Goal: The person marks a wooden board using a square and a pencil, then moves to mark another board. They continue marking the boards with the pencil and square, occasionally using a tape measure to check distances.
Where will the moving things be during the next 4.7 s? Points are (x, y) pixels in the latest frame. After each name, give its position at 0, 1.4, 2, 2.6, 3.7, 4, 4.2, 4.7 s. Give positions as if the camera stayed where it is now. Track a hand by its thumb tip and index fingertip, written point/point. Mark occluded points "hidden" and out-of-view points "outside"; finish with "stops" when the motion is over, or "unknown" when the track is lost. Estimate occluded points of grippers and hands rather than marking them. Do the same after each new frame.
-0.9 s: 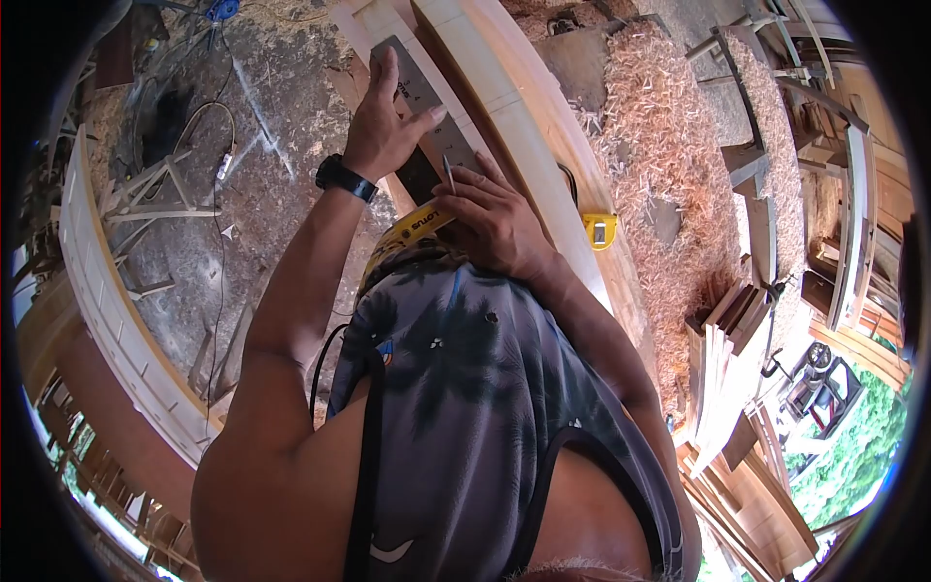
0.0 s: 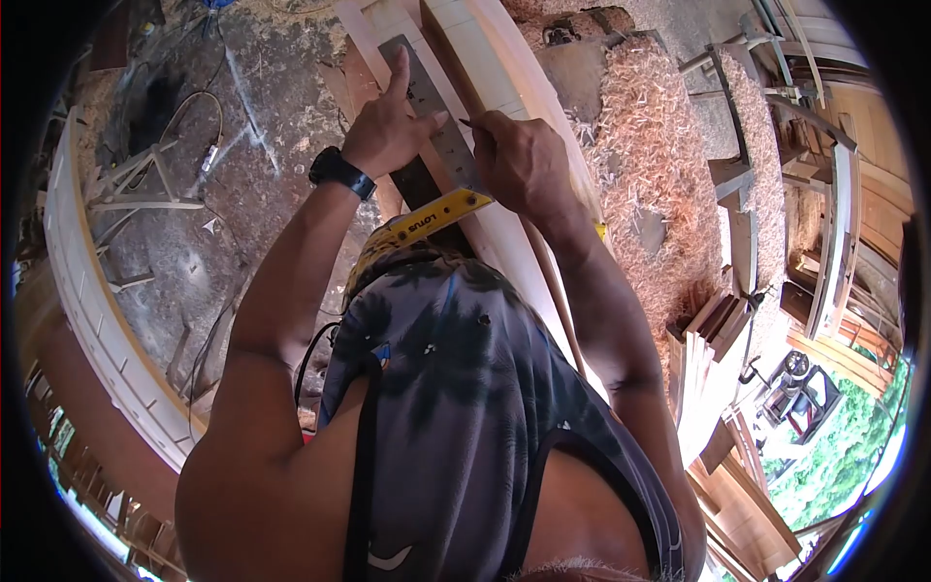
try square with yellow handle: (449, 147) (450, 143) (449, 140) (449, 139) (452, 141) (449, 139) (374, 148) (326, 133)
pencil: (470, 124) (421, 59) (415, 51) (416, 53) (457, 106) (577, 229) (602, 306) (627, 324)
left hand: (441, 114)/(397, 48) (433, 117)/(396, 51) (433, 117)/(398, 51) (435, 120)/(396, 51) (440, 117)/(397, 52) (424, 119)/(380, 63) (368, 119)/(333, 85) (344, 109)/(339, 122)
right hand: (478, 131)/(478, 126) (427, 71)/(438, 72) (418, 59)/(431, 61) (420, 66)/(436, 65) (470, 122)/(470, 121) (573, 240)/(568, 218) (608, 309)/(609, 287) (594, 312)/(623, 306)

